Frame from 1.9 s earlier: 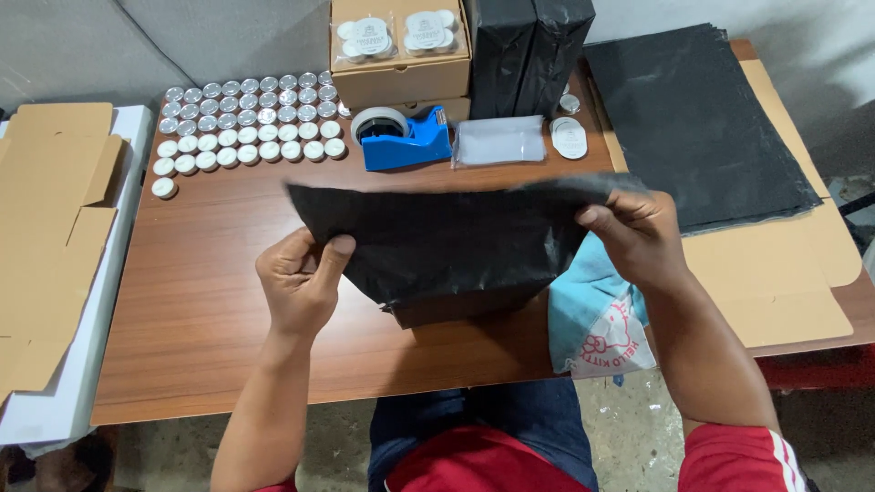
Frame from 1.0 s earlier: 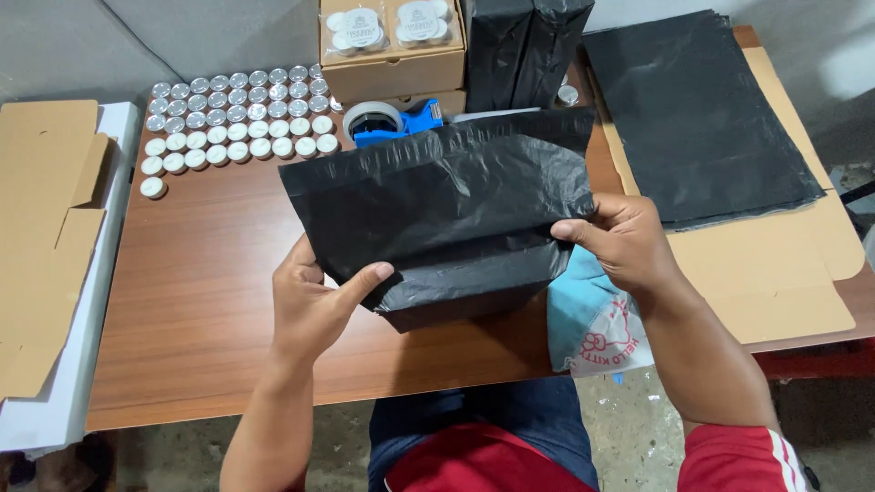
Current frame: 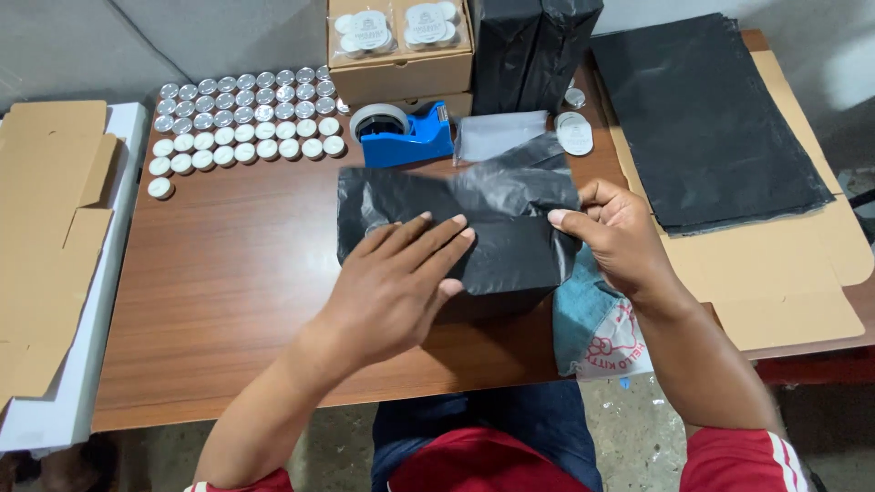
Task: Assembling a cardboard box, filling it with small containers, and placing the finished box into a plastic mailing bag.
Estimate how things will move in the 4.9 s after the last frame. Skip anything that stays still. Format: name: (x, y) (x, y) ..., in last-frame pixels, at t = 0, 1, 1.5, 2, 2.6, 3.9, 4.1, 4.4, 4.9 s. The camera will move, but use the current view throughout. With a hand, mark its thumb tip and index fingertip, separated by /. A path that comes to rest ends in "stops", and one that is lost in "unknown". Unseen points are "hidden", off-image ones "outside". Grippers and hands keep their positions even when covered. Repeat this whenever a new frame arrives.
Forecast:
left hand: (460, 288)/(472, 236) (431, 352)/(440, 314) (433, 351)/(431, 322) (454, 334)/(442, 296) (439, 302)/(443, 288) (432, 300)/(439, 288) stops
right hand: (554, 213)/(582, 208) (521, 339)/(508, 295) (517, 314)/(520, 273) (523, 258)/(525, 243) (523, 258)/(517, 254) (428, 127)/(382, 117) (424, 121)/(374, 110) (425, 122)/(386, 106) (417, 128)/(383, 113)

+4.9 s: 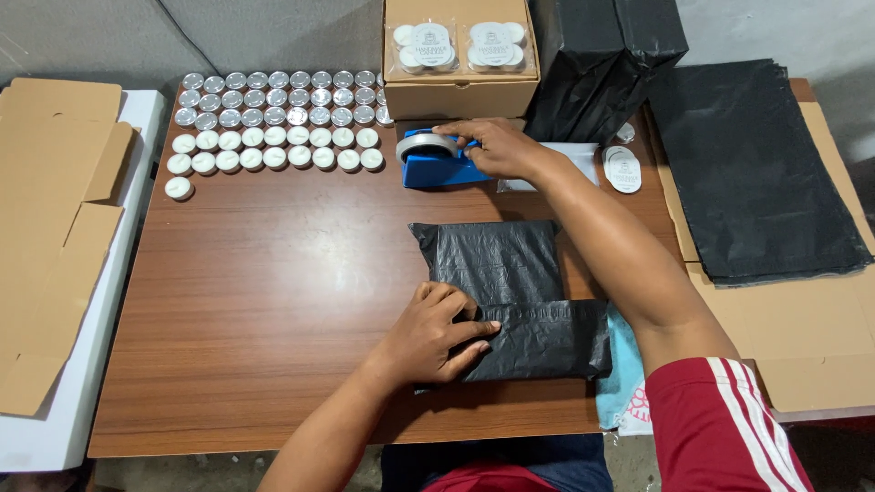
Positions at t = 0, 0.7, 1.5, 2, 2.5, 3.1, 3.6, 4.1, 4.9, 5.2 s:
left hand: (487, 342)/(493, 329) (488, 343)/(494, 328) (488, 343)/(495, 329) (487, 343)/(496, 328) (487, 340)/(493, 323) (488, 340)/(492, 327) (488, 341)/(493, 327) (480, 340)/(488, 327) (424, 248)/(426, 228) (455, 402)/(442, 357)
right hand: (470, 150)/(437, 132) (474, 142)/(467, 124) (509, 137)/(504, 127) (518, 152)/(514, 138) (525, 280)/(518, 272) (507, 305)/(499, 297) (508, 317)/(499, 296) (499, 403)/(487, 310) (563, 234)/(555, 223) (569, 388)/(581, 330)

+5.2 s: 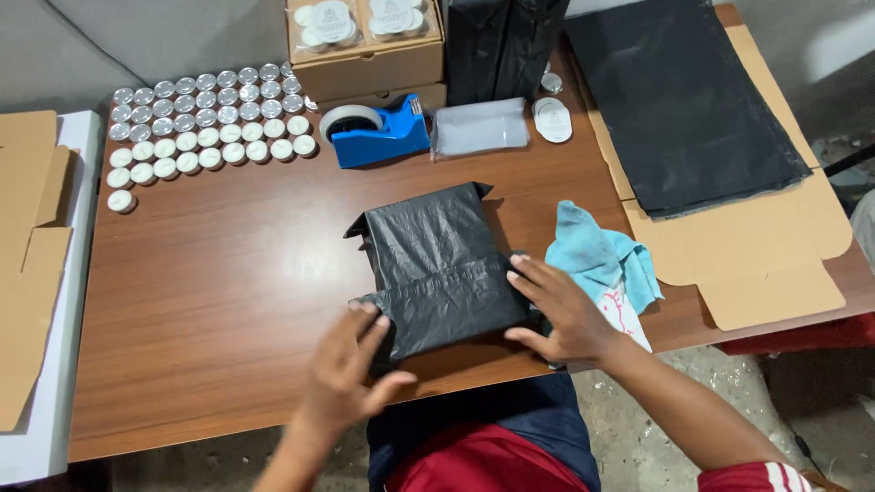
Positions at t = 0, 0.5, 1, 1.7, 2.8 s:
left hand: (399, 362)/(374, 320) (393, 361)/(380, 359) (354, 269)/(350, 237) (378, 216)/(375, 204) (336, 230)/(320, 208)
right hand: (511, 336)/(511, 277) (537, 311)/(540, 313) (532, 261)/(515, 200) (471, 208)/(487, 170) (527, 192)/(530, 164)

